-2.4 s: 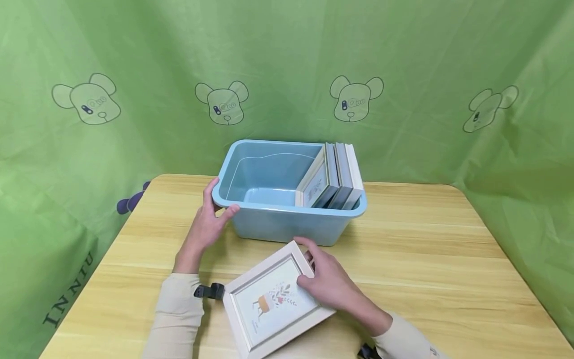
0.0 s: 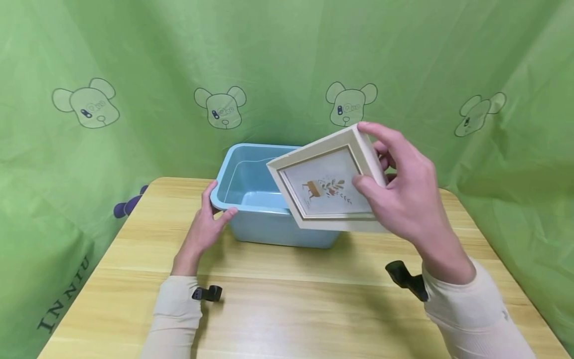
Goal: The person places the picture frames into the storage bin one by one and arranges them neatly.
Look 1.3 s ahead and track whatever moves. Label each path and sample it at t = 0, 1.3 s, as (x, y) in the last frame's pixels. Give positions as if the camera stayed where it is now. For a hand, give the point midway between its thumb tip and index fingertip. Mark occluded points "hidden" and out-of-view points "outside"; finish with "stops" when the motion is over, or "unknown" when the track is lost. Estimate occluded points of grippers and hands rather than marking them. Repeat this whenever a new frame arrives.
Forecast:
cream picture frame with deer print: (328, 183) (310, 161)
right hand: (373, 152) (340, 125)

